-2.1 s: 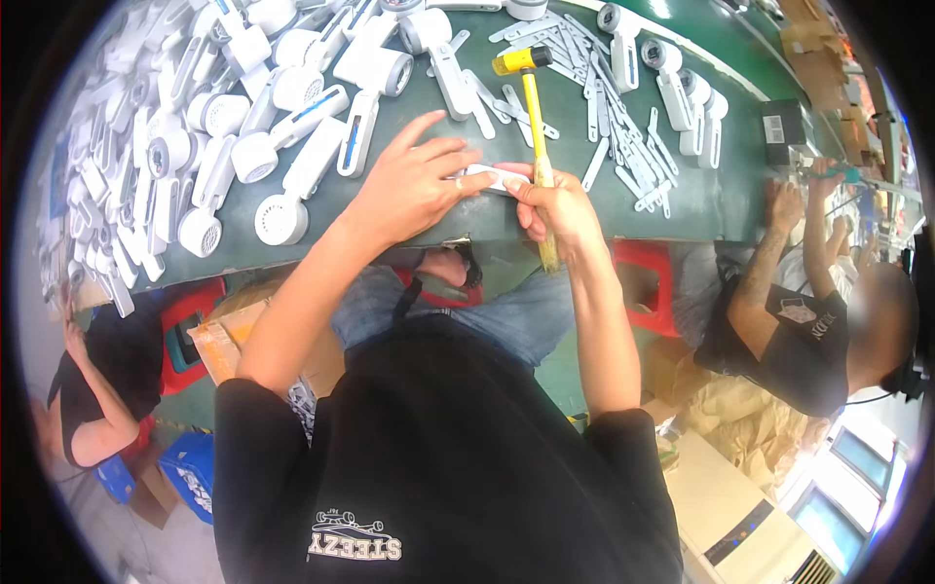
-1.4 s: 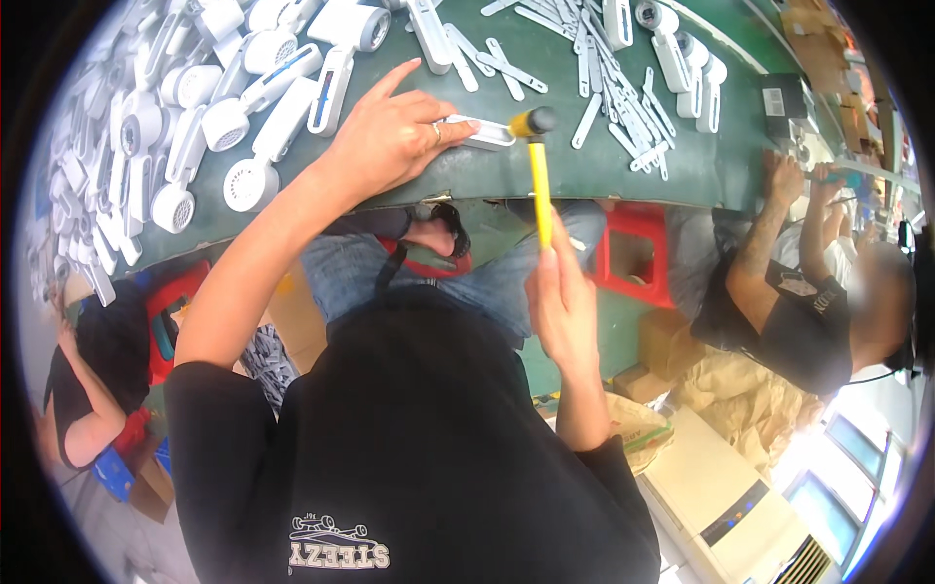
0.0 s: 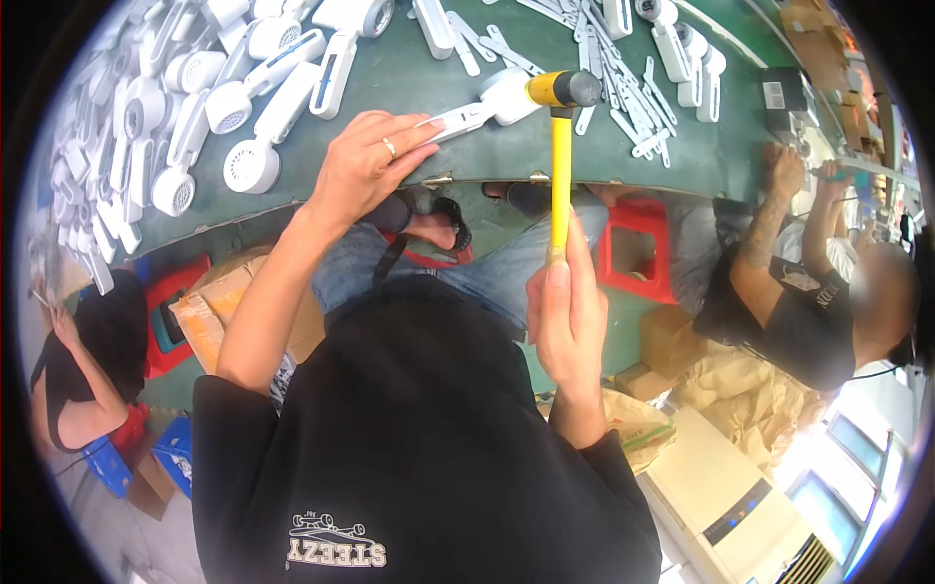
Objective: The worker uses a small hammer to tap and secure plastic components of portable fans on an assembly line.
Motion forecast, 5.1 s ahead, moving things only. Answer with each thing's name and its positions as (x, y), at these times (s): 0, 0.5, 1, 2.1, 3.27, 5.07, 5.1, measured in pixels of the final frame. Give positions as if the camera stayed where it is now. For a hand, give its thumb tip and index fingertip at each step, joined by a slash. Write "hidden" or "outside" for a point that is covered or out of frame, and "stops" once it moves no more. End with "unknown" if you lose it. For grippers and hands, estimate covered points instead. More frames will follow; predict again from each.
yellow-handled mallet: (561, 164) (510, 158) (482, 164) (700, 54) (731, 88) (591, 124) (608, 129)
grey plastic cover strip: hidden hidden hidden hidden hidden (509, 153) (526, 143)
left hand: (423, 149)/(436, 124) (428, 150)/(443, 123) (434, 153)/(405, 78) (414, 153)/(424, 120) (90, 265)/(85, 264) (435, 153)/(431, 120) (435, 154)/(428, 110)
right hand: (558, 261)/(563, 207) (513, 238)/(524, 196) (497, 251)/(506, 194) (679, 82)/(705, 79) (709, 110)/(719, 113) (529, 168)/(520, 166) (546, 165)/(536, 165)

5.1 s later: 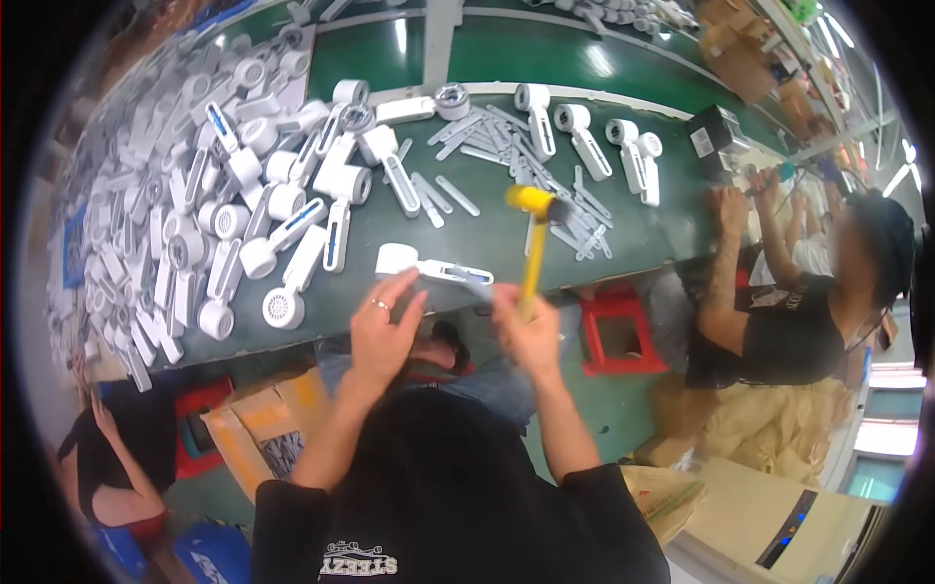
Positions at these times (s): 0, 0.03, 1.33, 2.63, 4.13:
yellow-handled mallet: (535, 248) (549, 248) (495, 236) (519, 318) (554, 270)
white portable fan: (430, 269) (430, 268) (447, 270) (457, 275) (491, 245)
grey plastic cover strip: (476, 286) (488, 275) (462, 273) (473, 277) (473, 249)
left hand: (420, 296)/(413, 271) (420, 297)/(410, 264) (447, 282)/(467, 273) (448, 281)/(464, 272) (451, 270)/(464, 250)
right hand: (493, 295)/(487, 294) (505, 290)/(500, 291) (473, 275)/(470, 275) (524, 381)/(534, 341) (538, 340)/(554, 300)

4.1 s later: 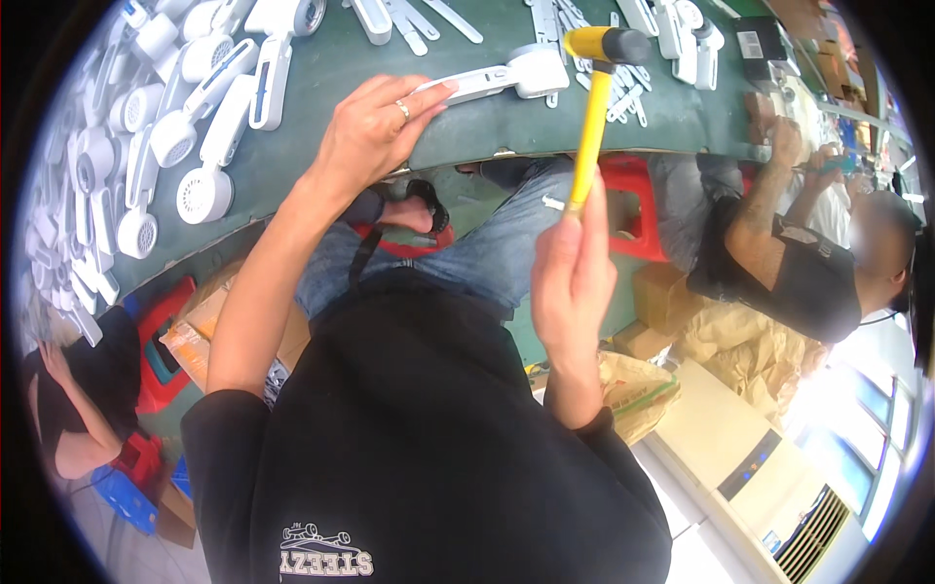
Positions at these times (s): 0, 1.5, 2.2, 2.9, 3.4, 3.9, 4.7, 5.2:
yellow-handled mallet: (593, 120) (645, 27) (513, 65) (588, 66) (561, 58) (549, 50) (497, 68) (510, 45)
white portable fan: (494, 80) (272, 169) (64, 300) hidden hidden hidden hidden hidden
white portable fan: (637, 15) (551, 15) (404, 95) (383, 88) stops
grey plastic cover strip: (467, 83) (255, 197) hidden hidden hidden hidden hidden hidden
grey plastic cover strip: hidden hidden hidden hidden hidden hidden (430, 127) (418, 97)
left hand: (434, 111)/(455, 84) (251, 243)/(229, 225) (68, 294)/(65, 304) (162, 141)/(151, 107) outside outside (389, 110)/(406, 94) (374, 124)/(363, 54)
right hand: (561, 215)/(586, 161) (613, 81)/(617, 73) (496, 128)/(501, 110) (528, 88)/(524, 71) (510, 84)/(505, 71) (502, 83)/(496, 70) (467, 131)/(464, 105) (462, 106)/(457, 103)

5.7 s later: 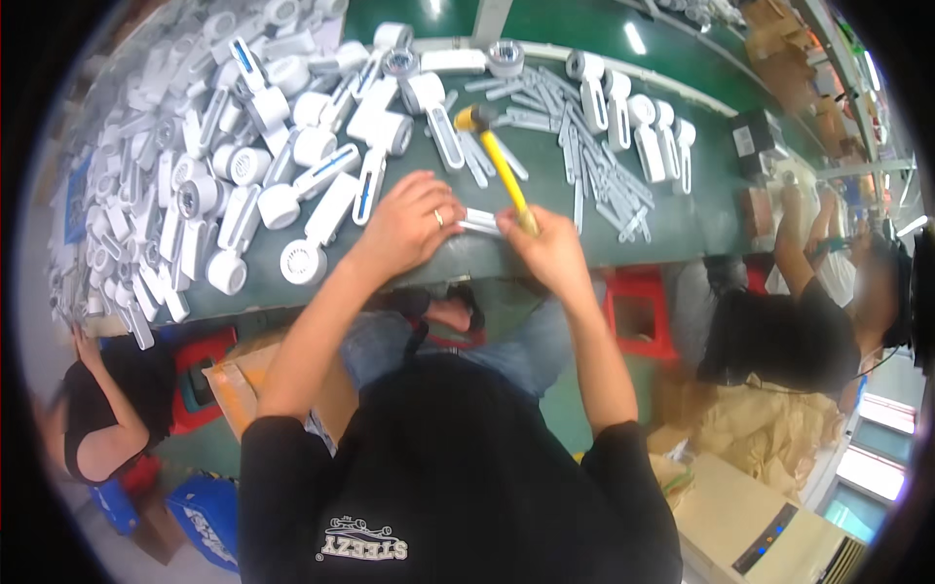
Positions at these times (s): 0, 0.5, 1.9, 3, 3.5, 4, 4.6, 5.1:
yellow-handled mallet: (503, 168) (531, 177) (546, 259) (507, 269) (668, 159) (686, 140) (639, 170) (580, 214)
white portable fan: (465, 218) (472, 217) (475, 216) (491, 231) (501, 228) (426, 213) (89, 284) hidden
white portable fan: hidden hidden hidden hidden hidden hidden (590, 180) (535, 238)
grey plastic cover strip: (481, 220) (487, 220) (497, 218) (463, 235) (467, 235) (404, 227) hidden hidden
left hand: (457, 230)/(458, 215) (460, 224)/(475, 208) (469, 223)/(485, 212) (453, 252)/(451, 206) (449, 250)/(454, 221) (385, 262)/(378, 237) (91, 284)/(86, 296) (94, 277)/(92, 279)
right hand: (503, 226)/(505, 219) (502, 220)/(497, 220) (543, 313)/(553, 272) (519, 341)/(527, 297) (639, 198)/(658, 189) (663, 169)/(676, 175) (606, 230)/(613, 220) (555, 288)/(561, 283)

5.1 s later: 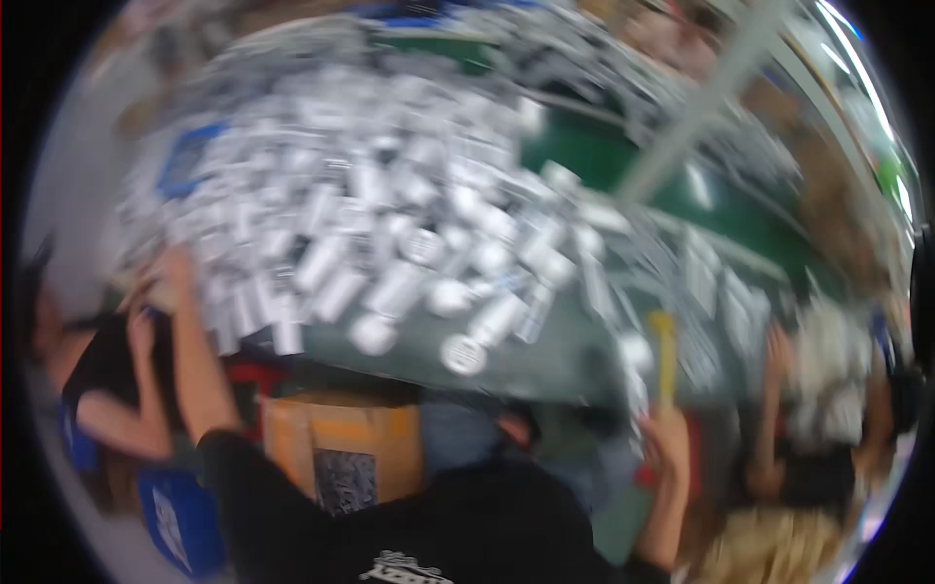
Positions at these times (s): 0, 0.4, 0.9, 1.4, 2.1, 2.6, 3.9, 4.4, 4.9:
yellow-handled mallet: (666, 365) (630, 331) (680, 333) (681, 352) (670, 339) (638, 331) (643, 408) (685, 405) (656, 398)
white portable fan: (634, 380) (593, 360) (587, 355) (587, 355) (599, 358) (604, 365) (613, 368) (621, 386) (625, 355)
grey plastic cover strip: hidden hidden hidden (626, 385) (618, 369) (615, 371) (624, 373) (616, 365) (608, 358)
left hand: (186, 251)/(182, 251) (446, 298)/(452, 270) (605, 269)/(604, 262) (639, 395)/(641, 389) (595, 369)/(613, 337) (599, 373)/(604, 361) (605, 370)/(619, 368) (609, 382)/(630, 384) (586, 374)/(601, 360)
right hand: (637, 421)/(640, 418) (627, 381)/(627, 367) (651, 361)/(648, 353) (657, 382)/(639, 374) (638, 380)/(634, 373) (627, 376)/(625, 366) (643, 465)/(655, 437) (670, 454)/(674, 429) (645, 451)/(653, 423)

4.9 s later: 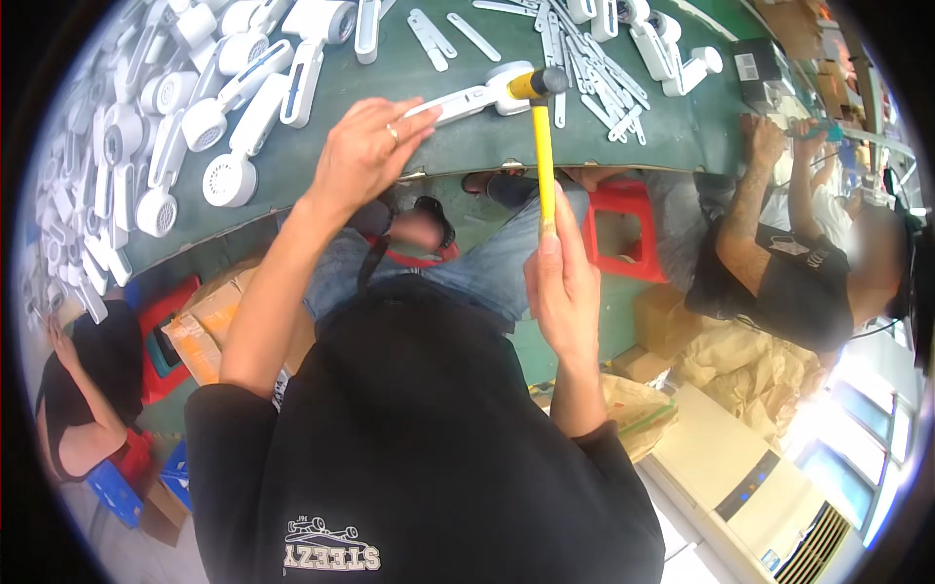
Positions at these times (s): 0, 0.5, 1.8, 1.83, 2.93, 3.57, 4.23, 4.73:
yellow-handled mallet: (544, 153) (549, 139) (566, 56) (562, 55) (650, 24) (479, 96) (609, 81) (617, 84)
white portable fan: (479, 98) (482, 97) outside outside hidden hidden hidden hidden
white portable fan: (646, 38) (646, 38) (646, 38) (646, 38) (632, 35) (444, 124) (411, 130) (411, 130)
grey plastic cover strip: (450, 107) (453, 105) (351, 10) outside hidden hidden hidden hidden
left hand: (424, 138)/(437, 113) (427, 129)/(439, 110) (332, 41)/(329, 14) (315, 26)/outside (262, 50)/(258, 24) (406, 163)/(374, 98) (482, 17)/(487, 2) (461, 10)/outside
right hand: (543, 238)/(551, 193) (526, 222)/(543, 173) (559, 110)/(563, 83) (556, 109)/(561, 81) (637, 62)/(651, 61) (515, 138)/(522, 115) (570, 107)/(562, 103) (572, 111)/(563, 106)

